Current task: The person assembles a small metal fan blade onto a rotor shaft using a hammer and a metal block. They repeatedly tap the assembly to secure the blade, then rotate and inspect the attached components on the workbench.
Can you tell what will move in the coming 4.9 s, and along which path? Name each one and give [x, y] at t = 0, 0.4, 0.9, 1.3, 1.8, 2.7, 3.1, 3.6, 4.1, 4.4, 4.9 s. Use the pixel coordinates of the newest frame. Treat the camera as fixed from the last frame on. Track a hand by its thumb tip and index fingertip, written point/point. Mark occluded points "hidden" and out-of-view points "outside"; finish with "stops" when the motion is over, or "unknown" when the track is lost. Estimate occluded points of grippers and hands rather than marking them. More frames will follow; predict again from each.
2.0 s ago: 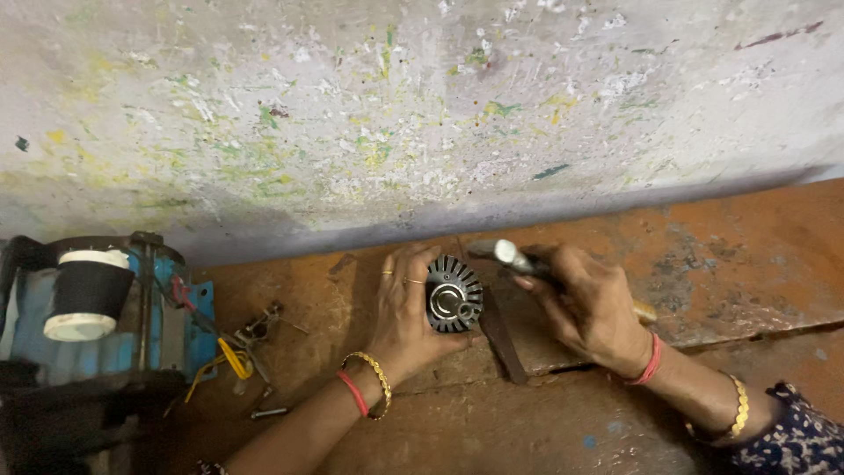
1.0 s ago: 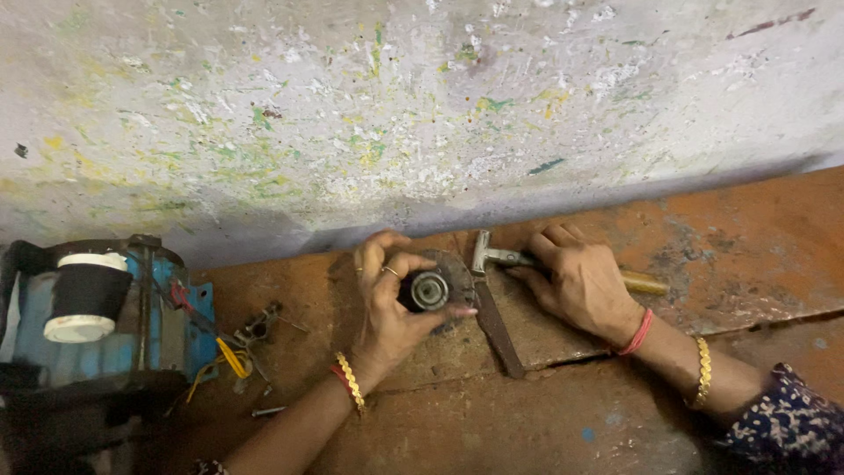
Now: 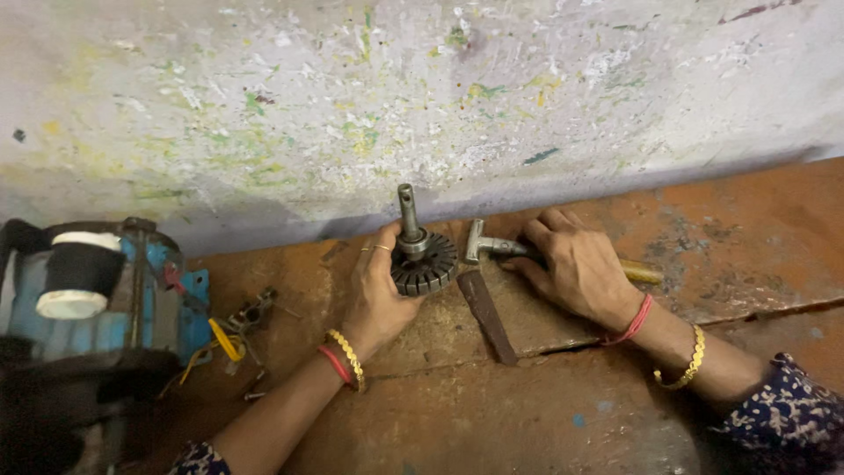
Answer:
slotted black rotor with steel shaft: [422, 259] [422, 259] [421, 261] [418, 260] [421, 261] [416, 256] [426, 267] [428, 270] [426, 270] [426, 272] [434, 278]
small hammer with wooden handle: [561, 257] [561, 257] [561, 257] [561, 257] [561, 257] [547, 245] [550, 267] [544, 273] stops
left hand: [427, 284]/[406, 225] [421, 288]/[403, 225] [425, 283]/[404, 225] [450, 288]/[402, 216] [451, 287]/[409, 223] [454, 288]/[405, 237] [462, 304]/[412, 238] [459, 307]/[416, 247] [456, 305]/[415, 248] [470, 312]/[402, 232] [445, 321]/[427, 230]
right hand: [512, 265]/[526, 241] [514, 265]/[527, 242] [519, 266]/[527, 244] [512, 264]/[528, 245] [514, 266]/[527, 243] [539, 234]/[537, 243] [534, 255]/[534, 258] [519, 280]/[523, 265] [516, 271]/[521, 263] stops

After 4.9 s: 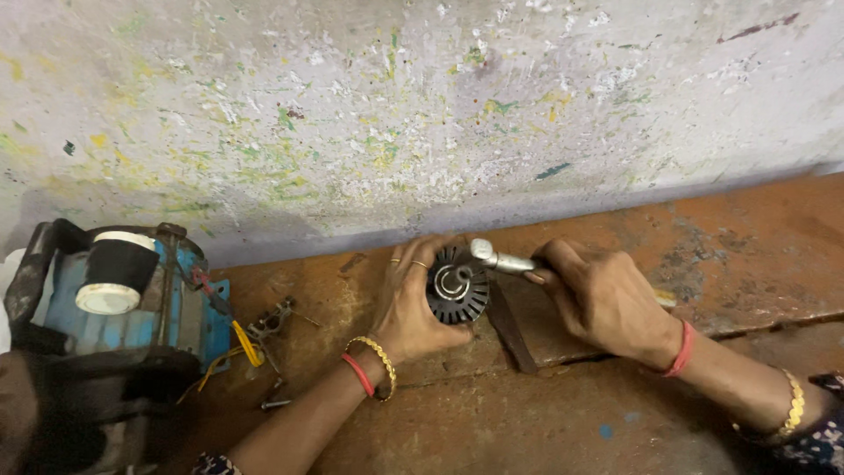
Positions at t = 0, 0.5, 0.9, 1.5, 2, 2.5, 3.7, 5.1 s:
small hammer with wooden handle: [564, 276] [568, 281] [567, 280] [562, 275] [564, 278] [578, 279] [588, 259] [583, 277]
left hand: [467, 329]/[449, 237] [467, 332]/[457, 239] [462, 332]/[454, 241] [488, 347]/[425, 214] [462, 331]/[449, 221] [459, 336]/[452, 222] [466, 339]/[456, 238] [474, 330]/[454, 233]
right hand: [543, 273]/[544, 262] [537, 285]/[542, 271] [537, 288]/[540, 270] [541, 269]/[545, 264] [541, 273]/[542, 266] [550, 280]/[548, 262] [552, 261]/[564, 246] [456, 316]/[471, 266]

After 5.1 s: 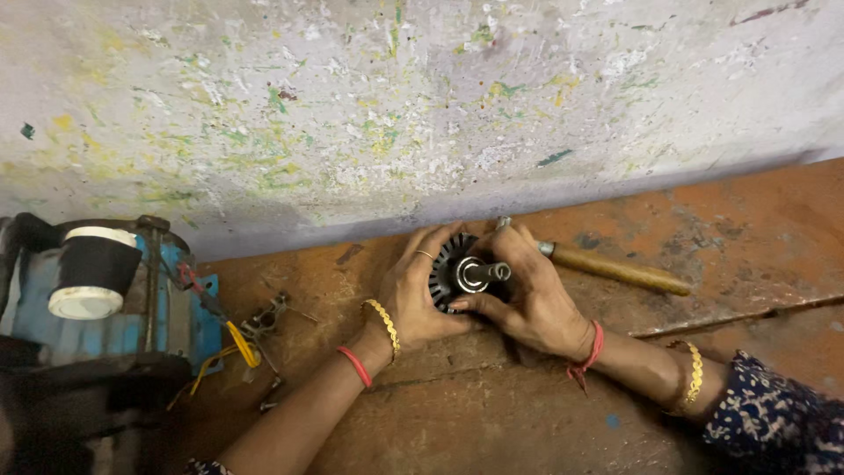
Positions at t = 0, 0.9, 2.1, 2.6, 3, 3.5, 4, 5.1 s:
small metal fan blade: [265, 318] [265, 318] [265, 318] [318, 324] [372, 331] [461, 341] [591, 241] [524, 296]
left hand: [475, 319]/[457, 220] [476, 320]/[454, 225] [476, 330]/[448, 221] [315, 285]/[314, 293] [316, 271]/[313, 277] [429, 297]/[422, 285] [483, 343]/[442, 223] [480, 322]/[458, 220]
right hand: [459, 306]/[475, 255] [472, 301]/[451, 258] [466, 320]/[454, 254] [463, 311]/[452, 260] [462, 317]/[454, 261] [497, 379]/[549, 250] [565, 250]/[551, 241] [533, 304]/[520, 272]

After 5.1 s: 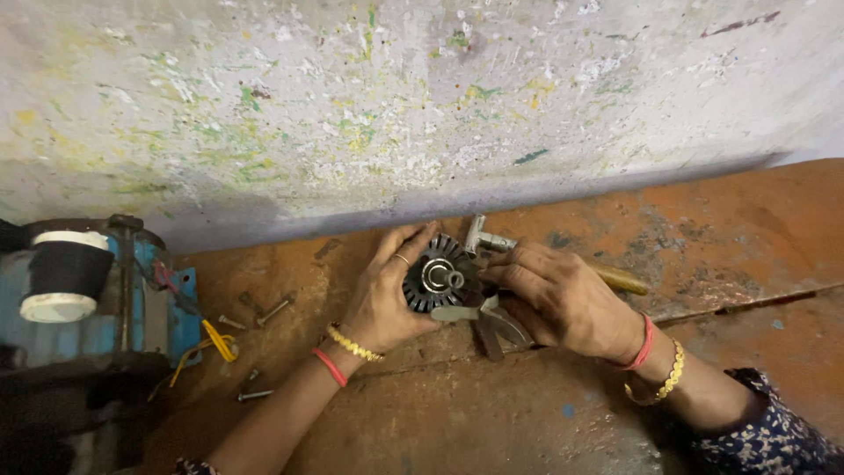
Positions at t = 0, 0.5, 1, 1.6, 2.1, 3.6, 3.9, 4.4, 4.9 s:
small metal fan blade: [488, 301] [481, 300] [469, 301] [492, 321] [491, 269] [471, 277] [500, 254] [494, 259] [489, 272]
left hand: [454, 321]/[431, 222] [461, 321]/[433, 225] [453, 323]/[431, 222] [460, 318]/[417, 223] [459, 328]/[416, 224] [456, 323]/[392, 238] [464, 334]/[393, 234] [465, 330]/[395, 249] [451, 338]/[389, 245]
right hand: [501, 305]/[487, 275] [495, 312]/[481, 277] [480, 310]/[474, 279] [507, 331]/[505, 314] [497, 283]/[493, 267] [478, 297]/[480, 268] [506, 271]/[509, 280] [500, 278]/[519, 285] [489, 284]/[488, 262]

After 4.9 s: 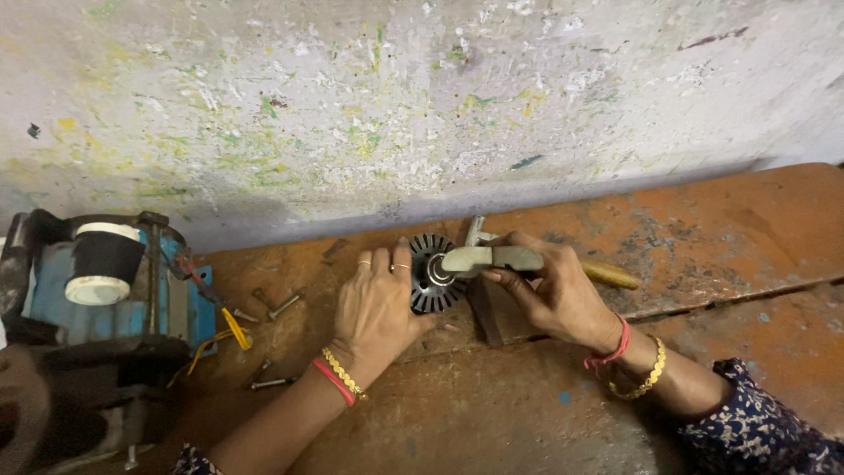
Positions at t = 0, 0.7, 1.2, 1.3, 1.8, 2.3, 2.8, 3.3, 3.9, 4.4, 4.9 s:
small metal fan blade: [489, 263] [478, 265] [458, 276] [458, 273] [477, 258] [478, 268] [456, 271] [476, 262] [466, 262] [476, 264] [463, 264]
left hand: [453, 330]/[396, 242] [455, 322]/[413, 220] [459, 310]/[410, 223] [458, 309]/[407, 224] [466, 310]/[397, 240] [455, 320]/[424, 216] [470, 305]/[401, 225] [459, 326]/[411, 229] [468, 308]/[403, 231] [469, 319]/[404, 221] [466, 315]/[404, 228]
right hand: [490, 276]/[489, 256] [513, 283]/[483, 247] [491, 310]/[476, 264] [491, 310]/[473, 277] [488, 278]/[486, 261] [502, 289]/[488, 258] [489, 296]/[477, 271] [507, 277]/[481, 248] [490, 284]/[486, 264] [504, 271]/[483, 248] [500, 287]/[481, 259]

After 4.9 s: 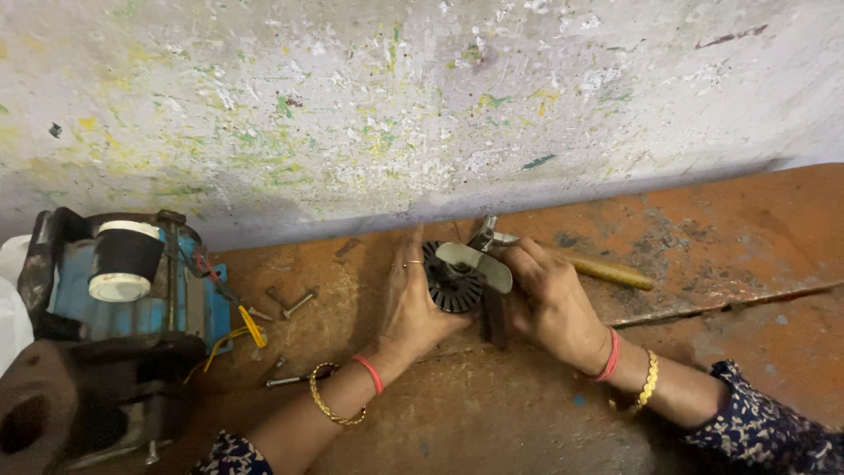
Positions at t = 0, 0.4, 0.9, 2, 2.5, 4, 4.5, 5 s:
small metal fan blade: [476, 261] [486, 244] [495, 268] [478, 281] [500, 250] [513, 294] [490, 257] [497, 259]
left hand: [477, 312]/[416, 225] [483, 314]/[405, 223] [484, 330]/[441, 217] [477, 322]/[429, 222] [477, 333]/[430, 216] [473, 330]/[421, 213] [475, 331]/[430, 214] [472, 338]/[439, 220]
right hand: [512, 285]/[494, 257] [493, 268]/[520, 277] [520, 273]/[503, 255] [505, 313]/[490, 273] [517, 267]/[507, 261] [543, 307]/[507, 268] [508, 261]/[506, 234] [517, 262]/[515, 235]

